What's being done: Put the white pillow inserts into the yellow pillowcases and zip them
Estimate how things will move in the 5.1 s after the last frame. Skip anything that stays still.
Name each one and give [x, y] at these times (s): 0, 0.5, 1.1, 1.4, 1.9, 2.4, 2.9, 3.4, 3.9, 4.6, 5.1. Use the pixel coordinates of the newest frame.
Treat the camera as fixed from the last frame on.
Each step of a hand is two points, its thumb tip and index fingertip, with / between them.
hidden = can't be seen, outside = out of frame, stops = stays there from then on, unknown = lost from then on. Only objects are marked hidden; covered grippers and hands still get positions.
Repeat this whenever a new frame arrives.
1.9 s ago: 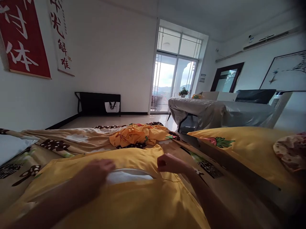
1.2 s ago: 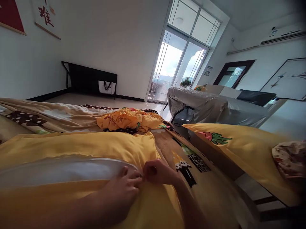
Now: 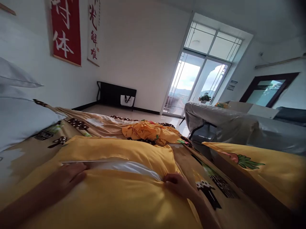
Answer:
pillow in yellow cartoon-face pillowcase: [112, 188] [94, 189] [84, 190] [96, 189] [91, 192] [90, 192] [93, 191] [91, 192] [92, 193] [91, 193] [121, 186]
left hand: [87, 174]/[89, 171] [67, 150]/[69, 154] [54, 152]/[59, 154] [47, 163]/[55, 162] [50, 167]/[52, 167] [46, 172]/[52, 171] [51, 171]/[47, 176] [46, 175]/[43, 178] [44, 172]/[41, 176] [43, 175]/[42, 178] [90, 162]/[91, 166]
right hand: [163, 183]/[165, 187] [140, 169]/[142, 176] [90, 162]/[89, 166] [56, 170]/[64, 171] [54, 175]/[52, 174] [56, 182]/[51, 184] [64, 166]/[58, 169] [54, 173]/[55, 177] [53, 173]/[56, 171] [128, 178]/[129, 181] [171, 181]/[166, 181]

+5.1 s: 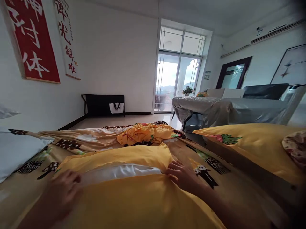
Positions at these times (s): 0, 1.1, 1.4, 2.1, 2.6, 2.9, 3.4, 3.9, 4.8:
pillow in yellow cartoon-face pillowcase: [124, 194] [127, 178] [126, 179] [128, 182] stops
left hand: [88, 180]/[89, 184] [169, 171]/[169, 178] [170, 173]/[167, 176] [166, 174]/[168, 173] [166, 172]/[166, 173] [158, 169]/[160, 171] [158, 170]/[158, 171] stops
right hand: [171, 175]/[167, 176] [171, 171]/[177, 179] [172, 173]/[171, 174] [170, 179]/[173, 174] [171, 178]/[175, 172] [170, 175]/[171, 169] [166, 178]/[165, 179] [168, 178]/[171, 181] [170, 175]/[169, 178]

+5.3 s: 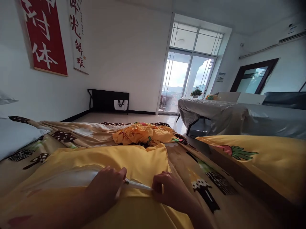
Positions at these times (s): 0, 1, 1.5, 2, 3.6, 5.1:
pillow in yellow cartoon-face pillowcase: [108, 191] [93, 201] [97, 189] [94, 194] [95, 190] [105, 202]
left hand: [121, 178]/[121, 184] [75, 176]/[74, 183] [59, 175]/[58, 184] [47, 180]/[48, 187] [14, 189]/[25, 188] [14, 183]/[17, 193]
right hand: [157, 192]/[155, 194] [84, 182]/[87, 187] [87, 183]/[83, 186] [84, 186]/[80, 190] [100, 184]/[96, 179] [181, 176]/[182, 175]

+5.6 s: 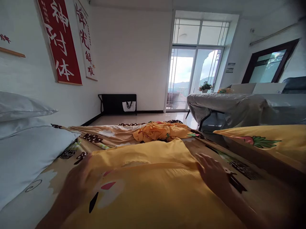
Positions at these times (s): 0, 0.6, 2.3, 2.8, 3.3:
pillow in yellow cartoon-face pillowcase: [146, 190] [146, 193] [140, 197] [140, 192] [147, 195]
right hand: [195, 162]/[193, 156] [142, 164]/[139, 156] [180, 148]/[180, 148] [182, 149]/[181, 148] [172, 145]/[170, 143]

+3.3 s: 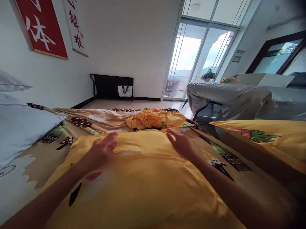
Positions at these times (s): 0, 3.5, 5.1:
pillow in yellow cartoon-face pillowcase: [134, 181] [134, 181] [136, 168]

